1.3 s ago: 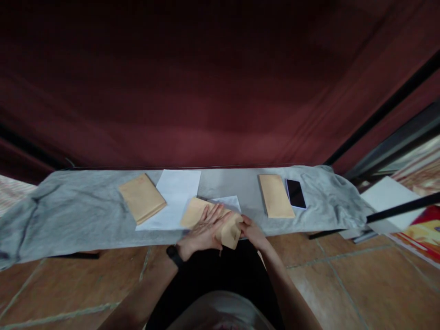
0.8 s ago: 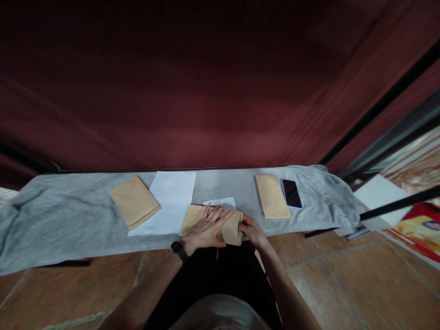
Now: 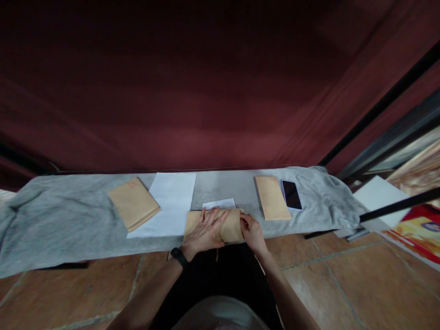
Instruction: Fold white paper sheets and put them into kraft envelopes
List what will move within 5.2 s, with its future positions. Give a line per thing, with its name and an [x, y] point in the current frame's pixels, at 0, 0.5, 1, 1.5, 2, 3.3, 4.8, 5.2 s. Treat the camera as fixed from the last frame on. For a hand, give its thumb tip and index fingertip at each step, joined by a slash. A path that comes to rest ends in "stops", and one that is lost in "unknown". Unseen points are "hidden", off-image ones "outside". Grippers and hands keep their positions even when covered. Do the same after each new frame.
kraft envelope: [214, 225] [215, 228] [222, 233] [200, 224] [187, 228] [208, 227] [215, 212] [216, 211]
folded white paper: [220, 204] [220, 204] [220, 204] [220, 204] [219, 213] [234, 224] hidden hidden
left hand: [223, 244]/[227, 212] [221, 247]/[229, 217] [215, 247]/[227, 222] [199, 236]/[198, 211] [187, 239]/[184, 216] [212, 242]/[214, 213] [215, 223]/[212, 221] [216, 224]/[213, 222]
right hand: [241, 221]/[235, 220] [235, 223]/[230, 222] [242, 224]/[234, 227] [233, 213]/[237, 211] [234, 213]/[237, 213] [235, 225]/[234, 229] stops

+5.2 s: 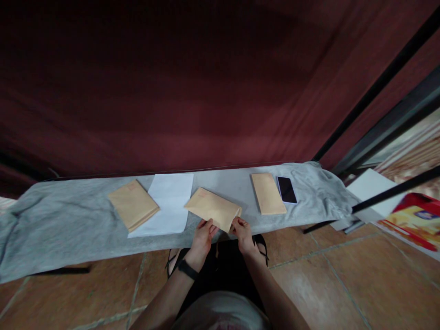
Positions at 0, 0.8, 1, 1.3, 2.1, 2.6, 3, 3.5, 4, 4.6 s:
kraft envelope: [213, 208] [219, 197] [219, 197] [219, 198] [217, 202] [218, 202] [218, 199] stops
right hand: [232, 219]/[232, 225] [234, 217]/[233, 221] [237, 216]/[234, 216] [230, 218]/[228, 211] [227, 218]/[224, 210] [227, 218]/[224, 210] [228, 219]/[225, 213] [229, 219]/[226, 213] [229, 219]/[224, 215] [228, 215]/[223, 211]

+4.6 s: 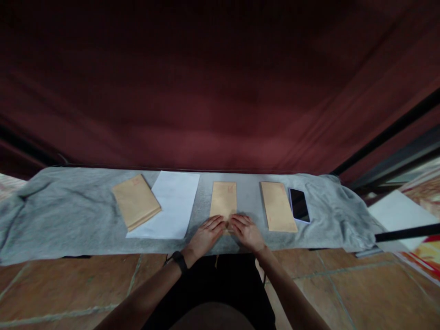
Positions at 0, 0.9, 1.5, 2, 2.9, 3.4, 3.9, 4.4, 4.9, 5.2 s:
left hand: [222, 233]/[227, 226] [223, 239]/[229, 230] [223, 239]/[229, 230] [223, 239]/[229, 231] [221, 237]/[227, 230] [218, 233]/[223, 230] [216, 236]/[224, 231] [228, 232]/[231, 219] [238, 207]/[236, 194] [238, 200]/[235, 188]
right hand: [233, 227]/[228, 221] [221, 192]/[225, 182] [211, 205]/[208, 195] [220, 196]/[225, 186] [227, 235]/[223, 223] [234, 230]/[229, 229] [228, 241]/[221, 230] [230, 242]/[227, 231] stops

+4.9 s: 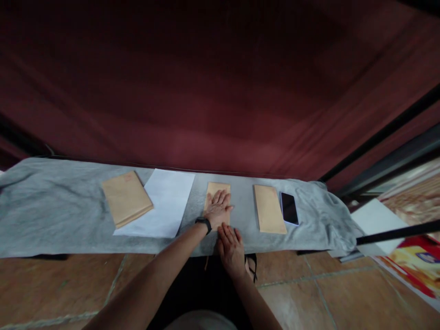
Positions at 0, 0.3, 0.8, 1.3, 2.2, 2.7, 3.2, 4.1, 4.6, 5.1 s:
left hand: [231, 208]/[230, 196] [231, 201]/[229, 190] [226, 209]/[229, 201] [220, 229]/[224, 218] [212, 243]/[214, 226] [208, 241]/[213, 226] [212, 243]/[215, 228] stops
right hand: [222, 241]/[219, 228] [222, 241]/[219, 228] [222, 241]/[219, 228] [222, 242]/[220, 229] [226, 242]/[226, 228] [213, 242]/[216, 226] [215, 232]/[215, 218] [221, 201]/[223, 191] [218, 214]/[218, 201] [215, 234]/[212, 218]

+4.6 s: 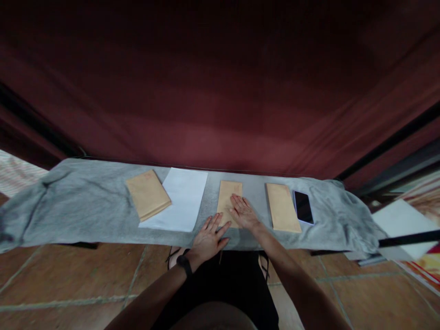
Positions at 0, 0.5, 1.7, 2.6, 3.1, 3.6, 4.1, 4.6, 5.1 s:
kraft envelope: [230, 204] [230, 203] [230, 202] [230, 203] [230, 205] [230, 204] [239, 193] [233, 206] [232, 205]
right hand: [232, 210]/[231, 198] [229, 229]/[226, 214] [226, 221]/[222, 211] [233, 242]/[236, 226] [237, 241]/[239, 227] [235, 233]/[237, 223] [244, 217]/[238, 220] [240, 228]/[236, 226] [237, 234]/[237, 220]

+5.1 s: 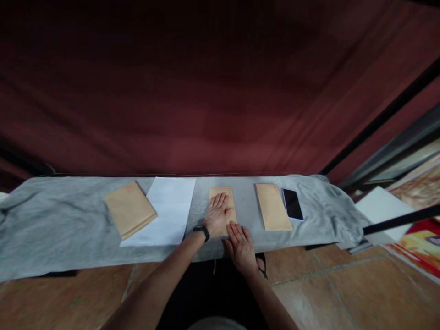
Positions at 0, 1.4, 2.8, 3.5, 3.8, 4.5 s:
kraft envelope: [222, 211] [221, 209] [222, 211] [223, 209] [254, 199] [272, 207]
left hand: [230, 210]/[228, 197] [233, 225]/[237, 215] [226, 256]/[230, 238] [226, 257]/[228, 238] [221, 255]/[225, 237] [183, 247]/[180, 231]
right hand: [228, 241]/[227, 226] [235, 238]/[231, 230] [235, 237]/[236, 225] [235, 227]/[235, 223] [268, 216]/[267, 211] [291, 224]/[295, 220]

